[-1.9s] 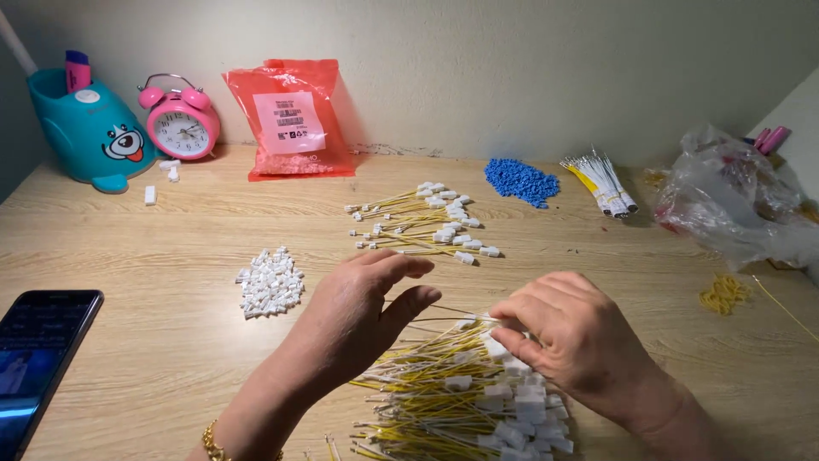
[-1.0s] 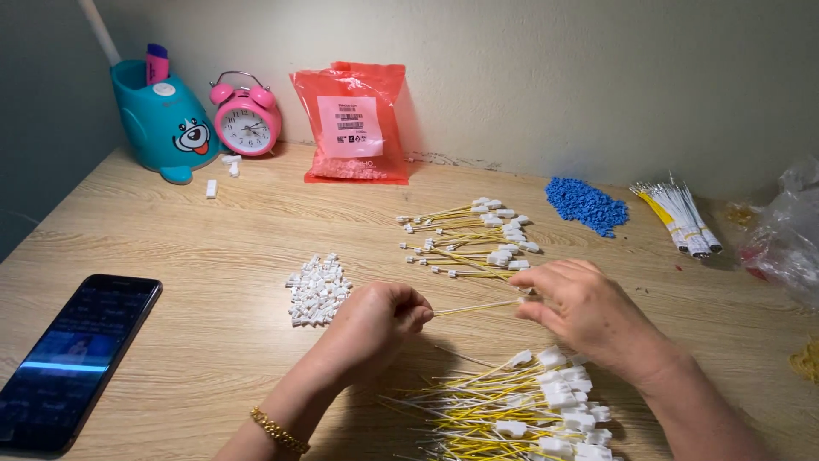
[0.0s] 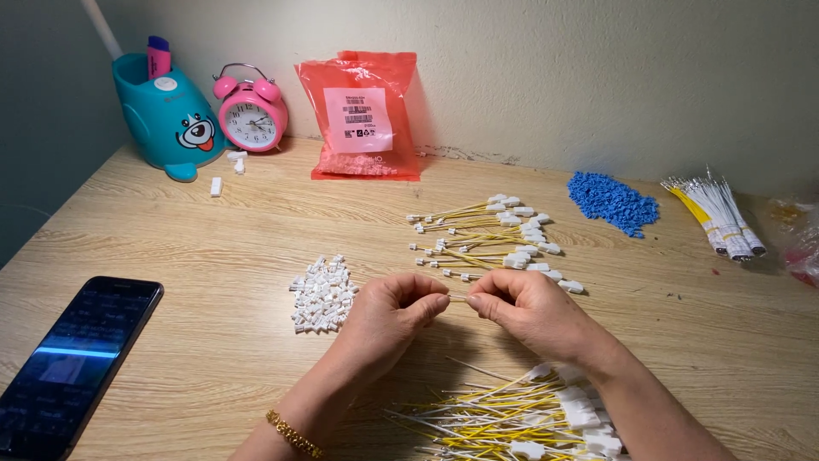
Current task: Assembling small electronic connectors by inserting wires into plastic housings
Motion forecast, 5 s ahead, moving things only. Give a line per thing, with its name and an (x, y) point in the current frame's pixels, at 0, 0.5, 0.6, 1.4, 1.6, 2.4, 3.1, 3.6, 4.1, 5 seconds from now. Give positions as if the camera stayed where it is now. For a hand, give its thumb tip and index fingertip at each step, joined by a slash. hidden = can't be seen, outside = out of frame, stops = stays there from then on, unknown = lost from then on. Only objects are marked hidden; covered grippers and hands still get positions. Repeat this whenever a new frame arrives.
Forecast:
left hand: (448, 301)/(447, 293) (450, 305)/(449, 303) (448, 304)/(447, 302) (445, 306)/(446, 315) (448, 306)/(447, 315) (442, 294)/(446, 307) (451, 304)/(448, 317) (357, 294)/(347, 292) (334, 278)/(340, 285) (433, 288)/(437, 294)

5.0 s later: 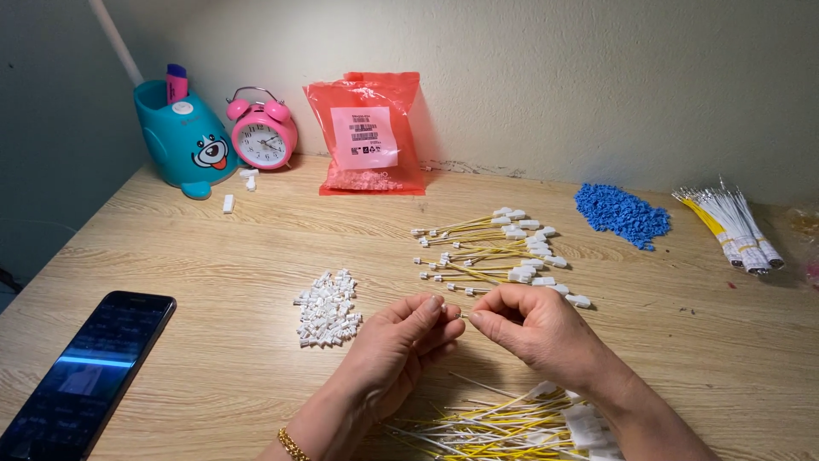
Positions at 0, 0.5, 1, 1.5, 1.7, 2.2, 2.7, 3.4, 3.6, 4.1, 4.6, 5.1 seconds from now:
yellow and white wire pair with white plug: (477, 319) (480, 320) (482, 321) (481, 316) (481, 318) (482, 311) (503, 310) (503, 310) (503, 310) (503, 310) hidden hidden
yellow and white wire pair with white plug: hidden hidden hidden hidden hidden hidden (522, 399) (509, 361) (513, 363) (498, 339) (473, 325) (472, 334)
small white connector housing: (443, 306) (459, 317) (465, 315) (464, 310) (468, 315) (464, 308) (456, 302) (456, 302) (456, 302) (456, 302) hidden hidden
left hand: (439, 302)/(443, 307) (445, 310)/(446, 315) (450, 312)/(452, 316) (449, 308)/(454, 301) (454, 311)/(455, 320) (453, 309)/(455, 306) (445, 309)/(447, 296) (519, 372)/(505, 339) (506, 370)/(501, 374) (457, 338)/(452, 347) (438, 307)/(442, 322) (454, 329)/(456, 334)
right hand: (473, 318)/(473, 327) (468, 320)/(471, 329) (474, 323)/(476, 334) (476, 316)/(473, 331) (476, 317)/(480, 330) (471, 307)/(472, 315) (537, 392)/(533, 387) (538, 372)/(539, 366) (538, 374)/(537, 371) (531, 338)/(521, 319) (471, 327)/(472, 339) (470, 333)/(476, 350)

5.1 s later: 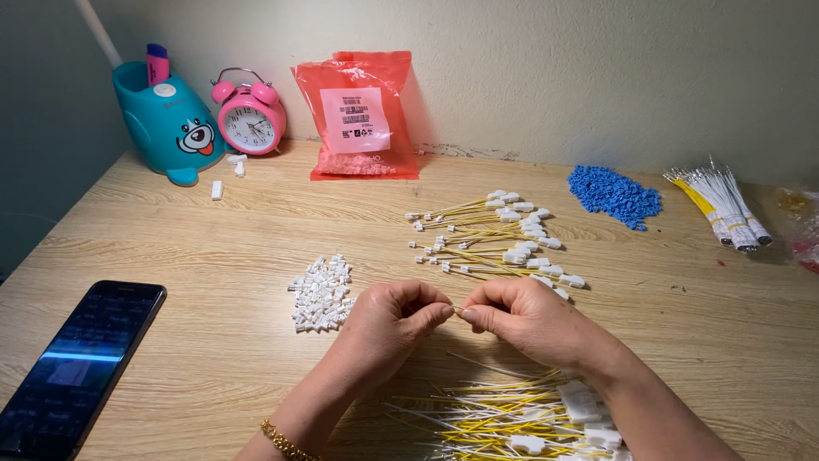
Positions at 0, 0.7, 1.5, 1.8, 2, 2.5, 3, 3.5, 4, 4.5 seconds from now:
yellow and white wire pair with white plug: (466, 314) (468, 306) (474, 304) (471, 306) (473, 305) (475, 304) (473, 306) (493, 297) (491, 304) (490, 307)
left hand: (448, 309)/(450, 314) (442, 301)/(449, 301) (417, 272)/(408, 266) (351, 260)/(348, 256) (344, 261)/(338, 264) (354, 268)/(357, 274) (355, 276)/(355, 280) (464, 296)/(457, 286) (457, 301)/(460, 292) (460, 306)/(463, 297)
right hand: (464, 313)/(470, 330) (467, 305)/(466, 314) (472, 305)/(477, 318) (472, 305)/(477, 319) (470, 305)/(476, 318) (472, 306)/(478, 317) (471, 308)/(477, 319) (487, 298)/(497, 314) (488, 303)/(495, 319) (484, 306)/(492, 320)

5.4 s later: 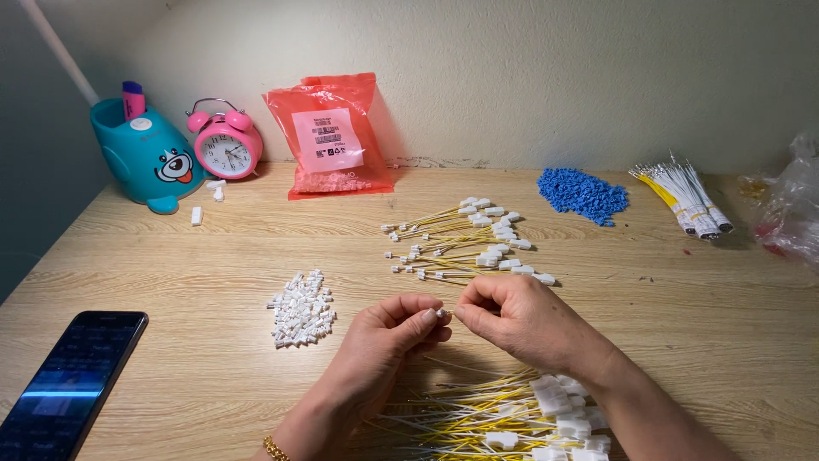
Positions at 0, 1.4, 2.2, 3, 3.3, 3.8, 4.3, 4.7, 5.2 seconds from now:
yellow and white wire pair with white plug: (462, 312) (465, 291) (465, 291) (465, 291) (465, 291) (465, 291) hidden hidden hidden
yellow and white wire pair with white plug: hidden hidden (501, 370) (471, 344) (473, 333) (485, 306) (447, 314) (449, 303) (451, 311)
small white connector housing: (439, 312) (422, 279) (422, 279) hidden hidden hidden hidden hidden hidden
left hand: (435, 315)/(437, 307) (420, 300)/(418, 275) (439, 326)/(447, 309) (474, 344)/(470, 365) (466, 337)/(464, 361) (429, 321)/(430, 321) (433, 320)/(435, 316) (419, 289)/(435, 301) (430, 307)/(432, 314)
right hand: (460, 312)/(467, 328) (480, 325)/(483, 327) (554, 375)/(543, 364) (492, 366)/(470, 319) (495, 328)/(487, 311) (554, 280)/(546, 279) (440, 315)/(438, 322) (456, 305)/(456, 312) (448, 316)/(449, 320)

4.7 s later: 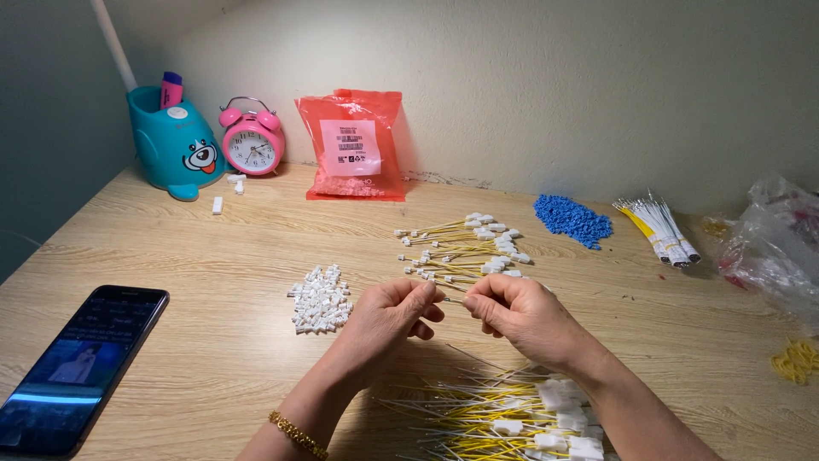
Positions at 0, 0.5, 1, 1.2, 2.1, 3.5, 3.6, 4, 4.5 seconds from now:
yellow and white wire pair with white plug: (461, 298) (462, 306) (466, 302) (467, 304) (467, 299) (461, 293) (470, 294) (478, 297) (482, 296)
small white connector housing: hidden hidden hidden hidden hidden hidden hidden (287, 288) (314, 271)
left hand: (437, 283)/(447, 296) (442, 302)/(444, 308) (446, 302)/(448, 306) (446, 304)/(446, 313) (449, 297)/(449, 292) (452, 302)/(448, 310) (417, 284)/(416, 275) (288, 296)/(283, 294) (311, 278)/(307, 282)
right hand: (467, 301)/(465, 308) (461, 310)/(461, 314) (466, 302)/(468, 311) (465, 305)/(468, 316) (468, 303)/(463, 301) (465, 297)/(466, 307) (471, 297)/(470, 307) (480, 299)/(479, 310) (481, 295)/(484, 308)

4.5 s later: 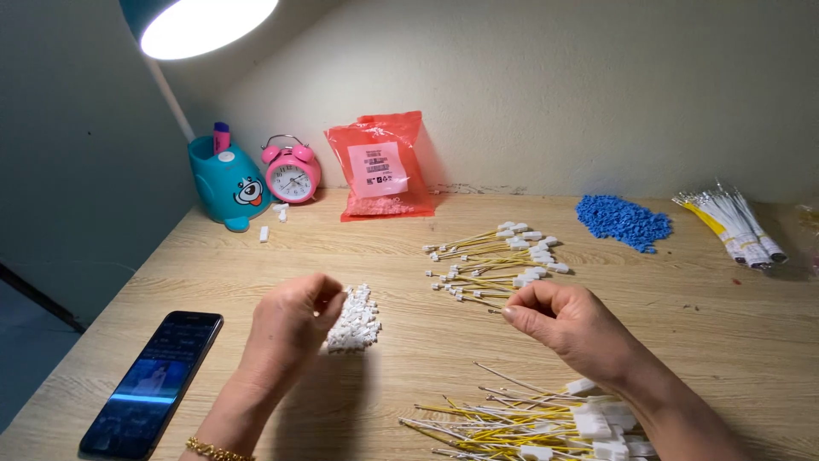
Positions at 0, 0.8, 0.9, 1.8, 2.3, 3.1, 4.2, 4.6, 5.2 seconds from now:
yellow and white wire pair with white plug: (508, 312) (502, 317) (501, 316) (501, 321) (501, 322) (504, 279) hidden hidden hidden
yellow and white wire pair with white plug: hidden hidden hidden hidden hidden hidden (536, 376) (539, 355) (520, 360)
small white connector housing: (343, 292) (473, 311) (473, 311) (479, 317) (484, 318) hidden hidden hidden hidden
left hand: (340, 299)/(337, 303) (468, 310)/(474, 306) (468, 307)/(474, 308) (473, 315)/(481, 311) (477, 318)/(482, 316) (456, 303)/(444, 282) (503, 422)/(501, 416) (509, 424)/(508, 425) (519, 361)/(513, 331)
right hand: (507, 312)/(511, 325) (497, 315)/(500, 327) (497, 316)/(498, 327) (497, 319)/(504, 332) (499, 320)/(504, 331) (500, 282)/(486, 271) (575, 362)/(570, 350) (587, 339)/(579, 328) (557, 375)/(548, 355)

